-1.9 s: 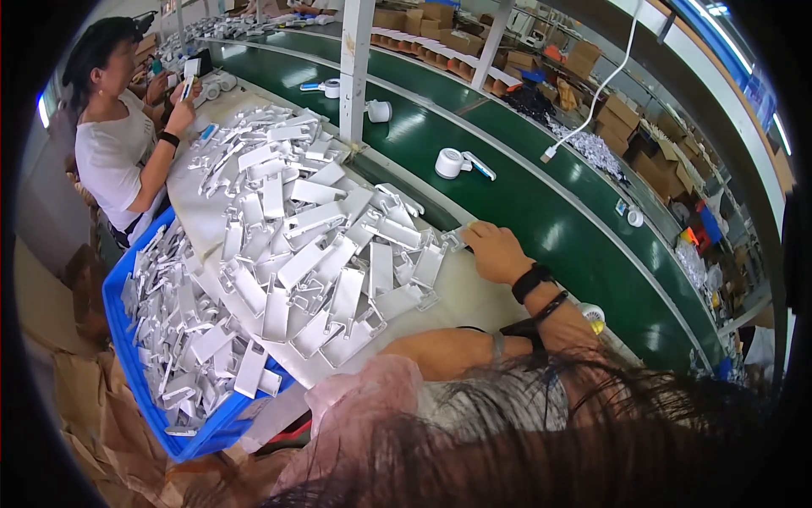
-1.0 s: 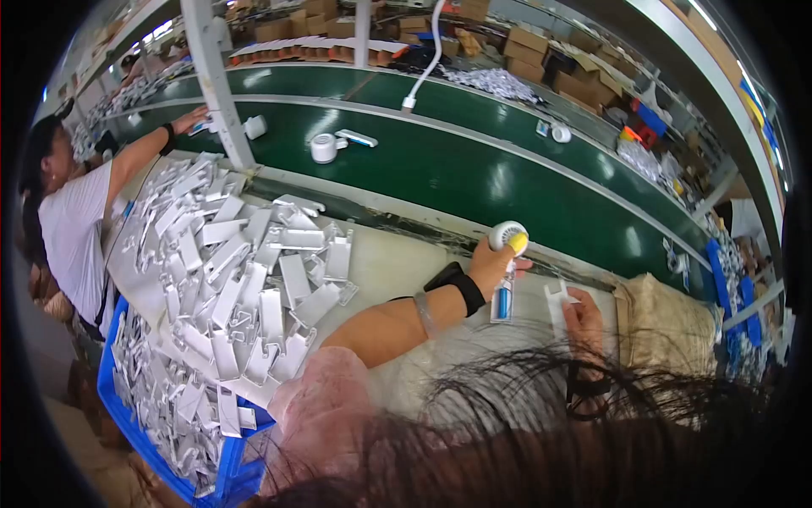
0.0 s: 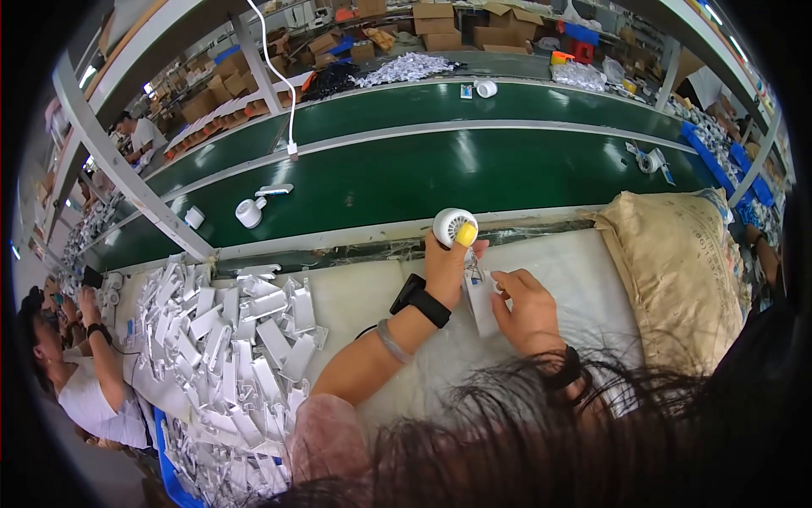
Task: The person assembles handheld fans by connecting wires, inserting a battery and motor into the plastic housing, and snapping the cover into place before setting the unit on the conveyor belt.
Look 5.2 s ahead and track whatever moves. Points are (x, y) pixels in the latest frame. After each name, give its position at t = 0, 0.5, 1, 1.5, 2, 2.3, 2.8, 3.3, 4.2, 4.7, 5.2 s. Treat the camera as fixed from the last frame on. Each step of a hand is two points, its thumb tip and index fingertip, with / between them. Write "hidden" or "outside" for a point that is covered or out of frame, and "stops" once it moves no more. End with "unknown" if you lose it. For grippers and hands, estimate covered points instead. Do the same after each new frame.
white plastic handle cover: (483, 305) (483, 322) (509, 304) (493, 291) (493, 292) (501, 299) (501, 286) (508, 274) (488, 291) (496, 312) (492, 313)
white handheld fan with blue battery: (466, 251) (465, 256) (466, 250) (475, 261) (484, 263) (495, 266) (488, 251) (496, 240) (491, 255) (498, 272) (498, 273)
left hand: (469, 226)/(456, 224) (470, 228)/(455, 225) (464, 225)/(449, 223) (476, 239)/(469, 233) (489, 250)/(478, 239) (498, 265)/(486, 228) (488, 246)/(476, 212) (502, 253)/(505, 222) (492, 240)/(512, 241) (507, 266)/(517, 259) (511, 270)/(520, 262)
right hand: (489, 304)/(496, 277) (475, 336)/(502, 304) (497, 332)/(515, 302) (489, 316)/(508, 283) (487, 316)/(508, 282) (493, 311)/(512, 281) (503, 297)/(490, 294) (502, 295)/(503, 277) (516, 290)/(520, 277) (517, 288)/(520, 284) (514, 292)/(516, 289)

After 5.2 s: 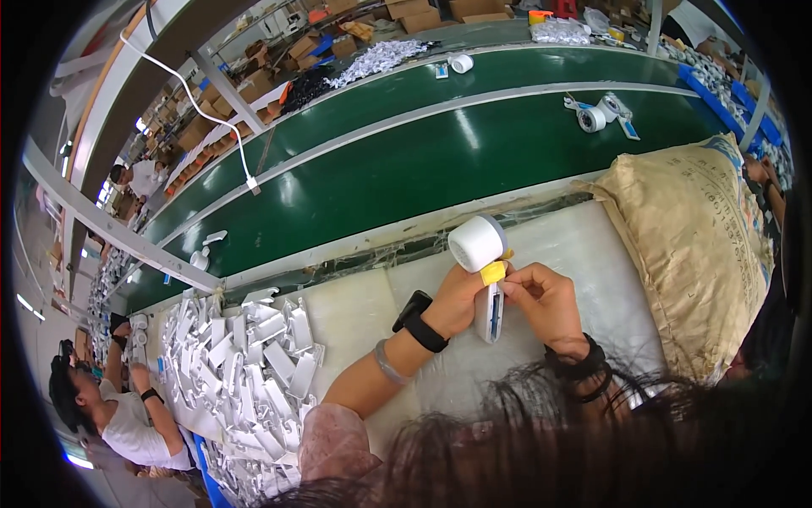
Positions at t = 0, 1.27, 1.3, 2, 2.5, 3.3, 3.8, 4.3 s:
white plastic handle cover: (483, 314) (486, 316) (485, 316) (487, 316) (488, 309) (486, 303) (492, 293) (490, 291)
white handheld fan with blue battery: (486, 271) (487, 275) (487, 276) (488, 275) (477, 270) (462, 270) (472, 272) (466, 264)
left hand: (498, 268)/(511, 254) (503, 274)/(505, 254) (502, 274)/(504, 253) (500, 271)/(506, 254) (488, 268)/(494, 248) (474, 270)/(475, 249) (485, 272)/(484, 252) (479, 265)/(479, 245)
right hand: (507, 288)/(509, 285) (509, 290)/(514, 287) (509, 291)/(513, 288) (510, 292)/(511, 292) (504, 289)/(507, 283) (489, 310)/(492, 276) (494, 304)/(507, 287) (483, 303)/(508, 276)

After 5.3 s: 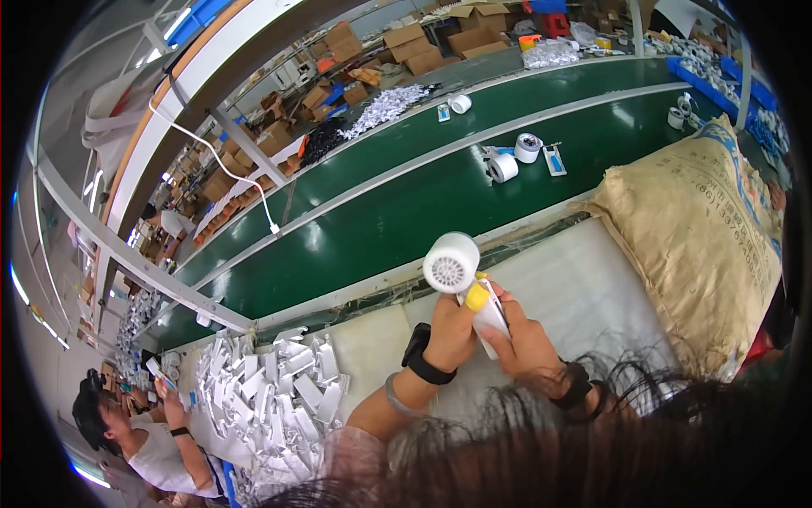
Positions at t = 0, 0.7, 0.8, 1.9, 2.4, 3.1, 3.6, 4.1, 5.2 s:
white plastic handle cover: (491, 320) (454, 315) (455, 312) (471, 327) (484, 324) (498, 331) (496, 336) (492, 330) (341, 258)
white handheld fan with blue battery: (469, 288) (431, 294) (433, 289) (470, 308) (488, 304) (500, 302) (496, 306) (492, 306) (328, 254)
left hand: (485, 289)/(490, 281) (507, 290)/(510, 270) (514, 292)/(510, 270) (533, 322)/(519, 308) (531, 329)/(520, 310) (534, 345)/(531, 310) (535, 344)/(536, 307) (531, 340)/(532, 306) (386, 268)/(366, 249)
right hand: (483, 331)/(500, 296) (509, 313)/(503, 299) (509, 314)/(503, 299) (579, 271)/(532, 262) (591, 257)/(546, 253) (601, 255)/(551, 252) (602, 254)/(557, 257) (597, 254)/(550, 253) (528, 293)/(521, 286)

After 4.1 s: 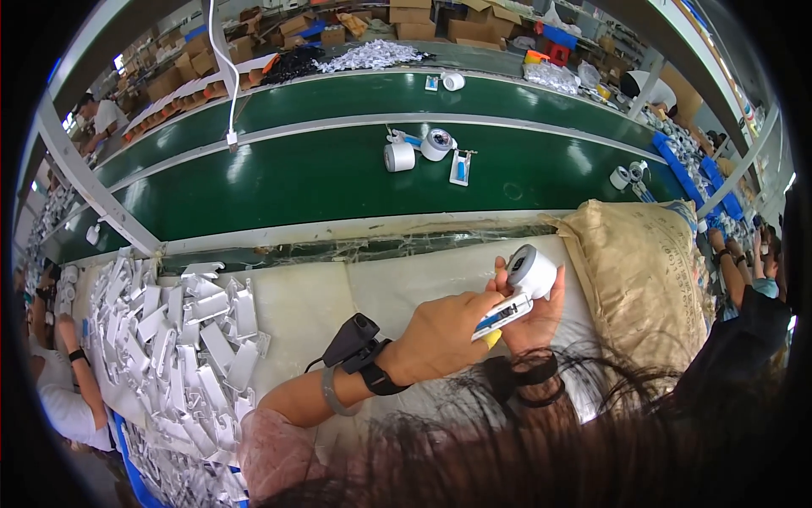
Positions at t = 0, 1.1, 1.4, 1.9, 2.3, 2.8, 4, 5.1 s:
white plastic handle cover: (502, 321) (286, 194) (230, 209) stops
white handheld fan with blue battery: (520, 296) (276, 184) (216, 198) stops
white handheld fan with blue battery: (400, 151) (400, 151) (400, 151) (381, 142) (418, 184) (461, 278) (439, 249) (431, 235)
left hand: (489, 334)/(498, 301) (328, 218)/(313, 190) (409, 241)/(411, 231) (379, 215)/(371, 200) (373, 216)/(348, 190) (424, 278)/(435, 243) (416, 239)/(413, 209) (422, 238)/(412, 215)
right hand: (564, 270)/(521, 254) (489, 287)/(482, 277) (424, 275)/(417, 257) (348, 164)/(360, 136) (392, 202)/(395, 178) (434, 253)/(427, 244) (446, 259)/(450, 253) (444, 227)/(453, 225)

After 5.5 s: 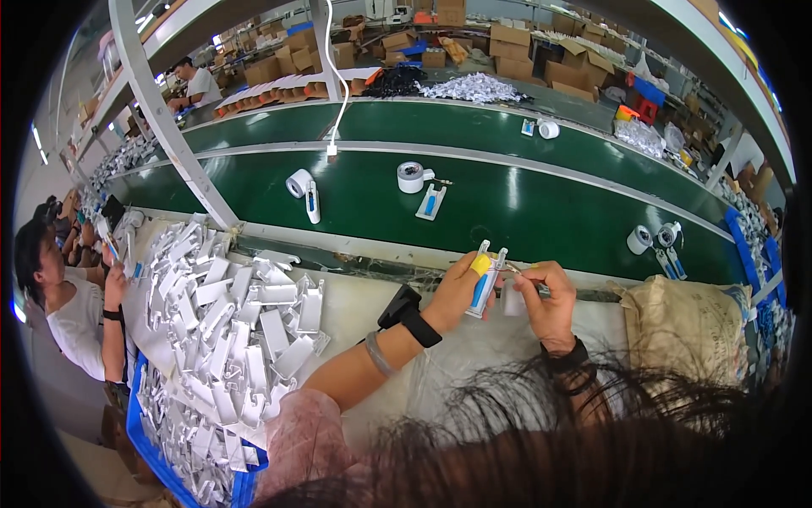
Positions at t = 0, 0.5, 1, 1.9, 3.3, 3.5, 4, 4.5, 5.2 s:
white handheld fan with blue battery: (496, 282) (505, 280) (508, 283) (508, 284) (423, 192) stops
white handheld fan with blue battery: (421, 187) (421, 187) (421, 187) (421, 187) (355, 180) (344, 176) (377, 194) (486, 292) (496, 282)
left hand: (484, 262)/(497, 258) (490, 293)/(507, 261) (499, 294)/(514, 267) (507, 296)/(513, 267) (361, 189)/(350, 186) (375, 190)/(366, 188) (376, 170)/(381, 171) (488, 267)/(491, 263) (490, 277)/(497, 260)
right hand: (520, 278)/(526, 276) (517, 290)/(519, 287) (520, 289)/(519, 287) (517, 291)/(519, 287) (504, 287)/(504, 277) (504, 293)/(504, 285) (501, 290)/(503, 270) (503, 303)/(496, 304) (519, 281)/(524, 277)

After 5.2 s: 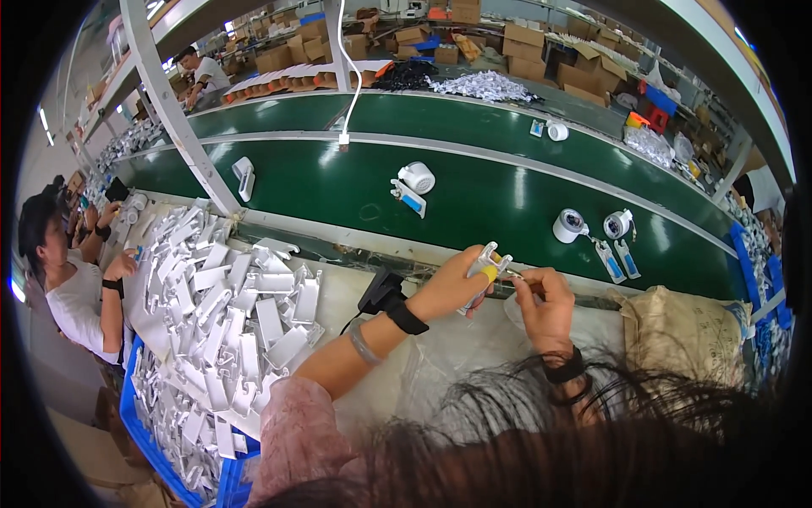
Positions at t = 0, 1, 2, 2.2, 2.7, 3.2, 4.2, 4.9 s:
white handheld fan with blue battery: (492, 282) (500, 281) (506, 287) (504, 289) (505, 287) (501, 288) (505, 293) (444, 243)
left hand: (487, 276)/(495, 259) (500, 293)/(506, 259) (500, 293)/(507, 262) (499, 286)/(503, 272) (506, 292)/(509, 280) (505, 291)/(506, 283) (502, 291)/(502, 287) (439, 219)/(450, 220)
right hand: (517, 281)/(522, 278) (514, 292)/(517, 286) (515, 290)/(517, 286) (514, 290)/(516, 286) (514, 296)/(519, 286) (513, 297)/(518, 287) (513, 292)/(516, 290) (521, 266)/(531, 252)

